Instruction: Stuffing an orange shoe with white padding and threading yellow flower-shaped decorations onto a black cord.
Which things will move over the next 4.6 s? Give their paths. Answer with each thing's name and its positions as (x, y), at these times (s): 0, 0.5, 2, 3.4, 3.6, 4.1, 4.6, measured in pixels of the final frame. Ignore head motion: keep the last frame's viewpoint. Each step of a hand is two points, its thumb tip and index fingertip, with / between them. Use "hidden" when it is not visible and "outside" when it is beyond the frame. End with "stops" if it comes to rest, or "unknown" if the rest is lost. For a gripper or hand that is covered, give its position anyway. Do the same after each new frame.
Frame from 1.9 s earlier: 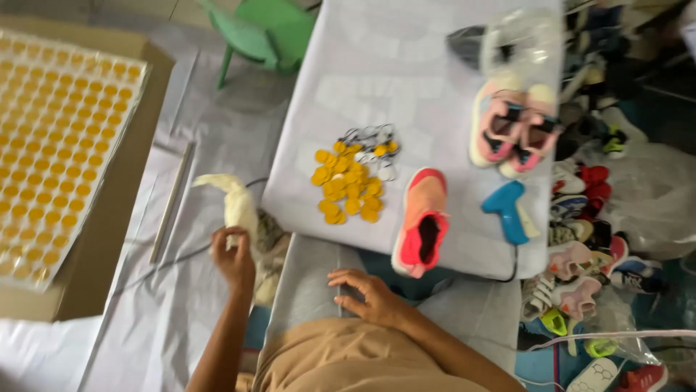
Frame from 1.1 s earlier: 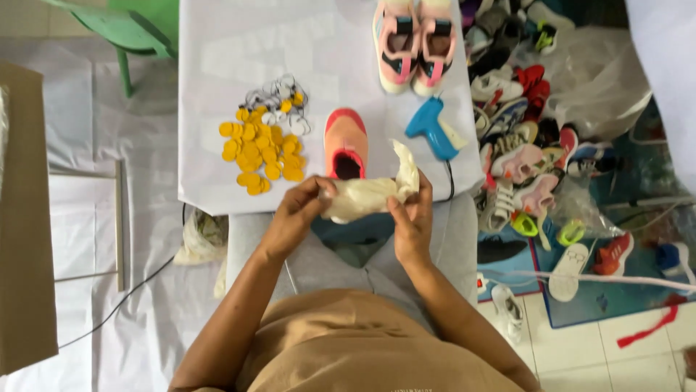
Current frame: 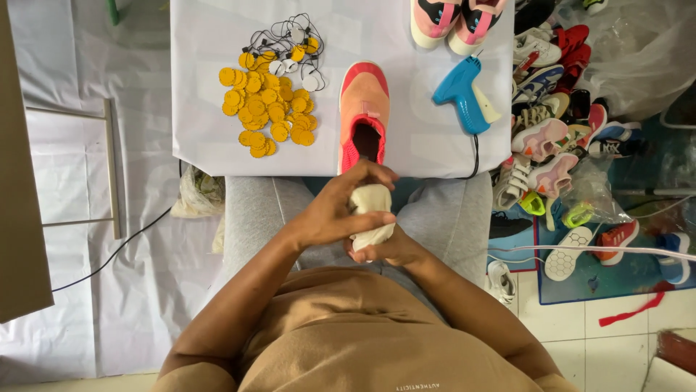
white padding wad: (371, 213) (377, 211) (362, 73) (357, 83) (358, 86) (353, 87) (320, 80)
orange shoe with red trim: (363, 117) (363, 117) (363, 117) (363, 117) (363, 117) (372, 130) (366, 124)
left hand: (392, 220)/(389, 184) (392, 236)/(392, 187) (366, 92)/(351, 58) (364, 96)/(347, 72) (365, 98)/(348, 74) (361, 98)/(339, 73) (325, 94)/(303, 72)
right hand: (354, 264)/(356, 239) (364, 247)/(362, 219) (389, 144)/(386, 135) (396, 208)/(391, 186) (395, 184)/(396, 180) (362, 144)/(381, 96) (379, 136)/(378, 127)

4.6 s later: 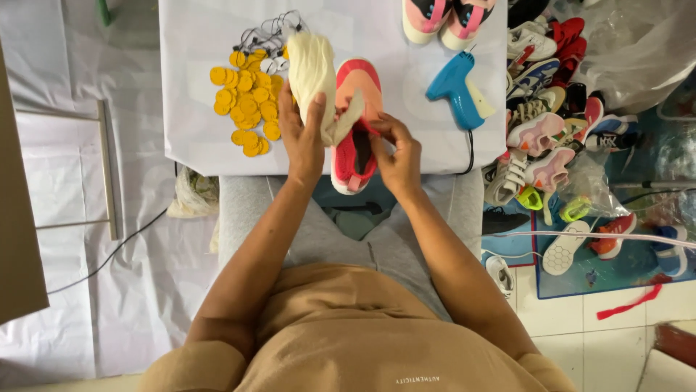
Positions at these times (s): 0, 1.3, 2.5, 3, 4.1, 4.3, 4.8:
white padding wad: (312, 82) (375, 172) (385, 181) (373, 188) (360, 213) stops
orange shoe with red trim: (358, 124) (376, 113) stops
left hand: (318, 95)/(296, 74) (359, 113)/(375, 128) (396, 186)/(392, 161) (391, 198)/(357, 168) (381, 173)/(387, 177) (381, 173)/(386, 176) (376, 171)/(381, 171)
right hand: (373, 136)/(371, 127) (366, 199)/(367, 161) (380, 203)/(434, 136) (376, 190)/(367, 168) (345, 233)/(365, 211) (334, 223)/(350, 207) (339, 219)/(346, 200)

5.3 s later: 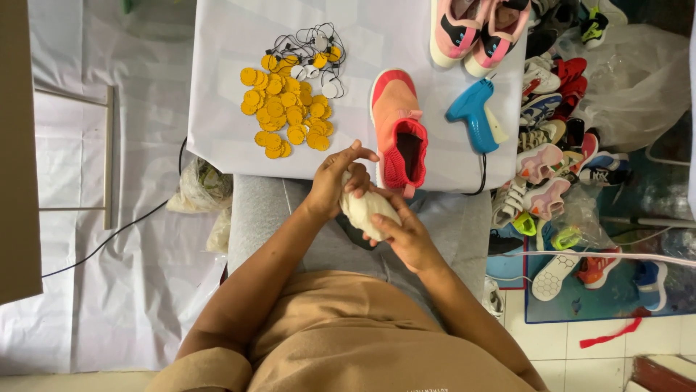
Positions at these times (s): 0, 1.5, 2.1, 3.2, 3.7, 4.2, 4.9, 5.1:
white padding wad: (369, 210) (413, 161) (413, 160) (421, 151) (417, 148) stops
orange shoe with red trim: (398, 131) (406, 125) (407, 126) (421, 125) (417, 130) stops
left hand: (351, 144)/(375, 160) (392, 176)/(391, 171) (391, 175)/(392, 170) (396, 176)/(394, 168) (399, 175)/(395, 169) (401, 174)/(396, 168) (405, 174)/(402, 165) (407, 175)/(402, 165)
right hand: (375, 216)/(372, 189) (396, 170)/(422, 143) (396, 169)/(422, 144) (402, 172)/(402, 161) (407, 170)/(406, 170) (403, 179)/(402, 172) (401, 176)/(405, 163) (405, 181)/(410, 162)

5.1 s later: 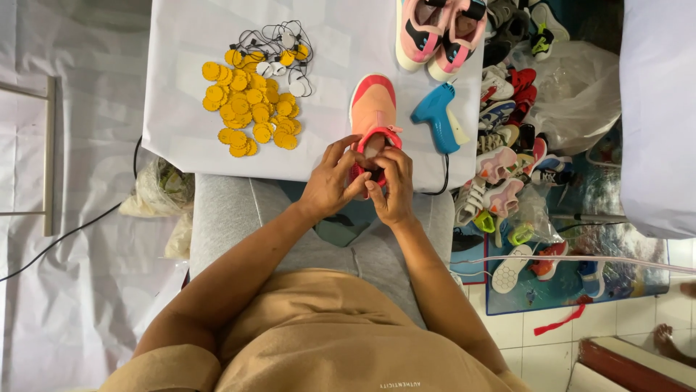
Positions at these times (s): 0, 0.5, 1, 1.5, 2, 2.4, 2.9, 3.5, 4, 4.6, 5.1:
white padding wad: (374, 146) (377, 149) (376, 147) (375, 147) (381, 115) (390, 115) (401, 117) stops
orange shoe with red trim: (374, 128) (376, 131) (376, 130) (376, 130) (380, 106) (380, 101) (392, 102) (394, 102) (392, 96) stops
yellow disc with black cord: (301, 52) (301, 52) (301, 52) (301, 52) (301, 52) (301, 52) (301, 52) (292, 48) (318, 115) (337, 128) (344, 138)
left hand: (368, 174)/(364, 164) (369, 173)/(364, 165) (368, 174)/(362, 166) (369, 176)/(363, 167) (359, 167)/(352, 142) (349, 167)/(349, 160) (335, 144)/(341, 137) (304, 42)/(296, 21) (322, 84)/(327, 70) (337, 121)/(342, 110) (344, 135)/(349, 128)
right hand: (366, 180)/(371, 161) (362, 184)/(369, 172) (354, 190)/(368, 165) (358, 184)/(367, 164) (365, 151)/(372, 132) (379, 150)/(387, 134) (384, 145)/(393, 134) (364, 164)/(378, 148) (356, 165)/(358, 153) (336, 134)/(334, 128) (344, 147)/(340, 133)

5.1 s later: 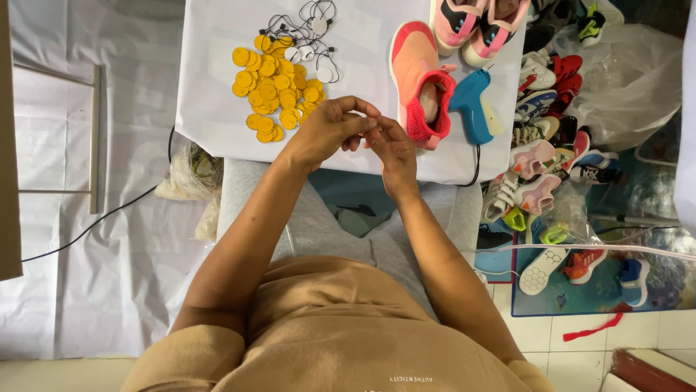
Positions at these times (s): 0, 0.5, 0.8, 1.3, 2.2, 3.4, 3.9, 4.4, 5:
yellow disc with black cord: (371, 125) (394, 121) (392, 122) (381, 129) (380, 128) (382, 125) (403, 102) (407, 92) (414, 95)
left hand: (371, 123)/(377, 115) (331, 93)/(341, 87) (311, 79)/(319, 74) (375, 137)/(366, 128) (372, 133)/(367, 135) (373, 149)/(372, 152) (383, 138)/(383, 140) (382, 132)/(383, 134) (384, 129)/(385, 128)
right hand: (370, 135)/(366, 121) (395, 125)/(384, 118) (390, 125)/(382, 120) (377, 132)/(374, 130) (383, 128)/(374, 133) (380, 139)/(372, 132) (395, 126)/(385, 116) stops

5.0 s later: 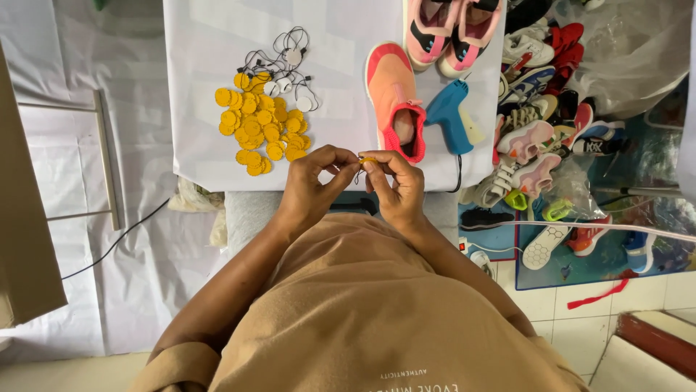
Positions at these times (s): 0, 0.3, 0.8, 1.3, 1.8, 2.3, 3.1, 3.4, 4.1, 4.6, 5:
yellow disc with black cord: (368, 160) (365, 161) (364, 164) (363, 164) (361, 166) (360, 169) (356, 168) (358, 163) stops
right hand: (368, 163)/(359, 155) (366, 164)/(357, 158) (366, 167)/(358, 163) (365, 166)/(360, 160) (366, 164)/(359, 163) (363, 165)/(358, 165) (361, 165)/(360, 164) (361, 161)/(360, 151) (363, 165)/(362, 171) (359, 167)/(358, 177) (365, 169)/(362, 177)

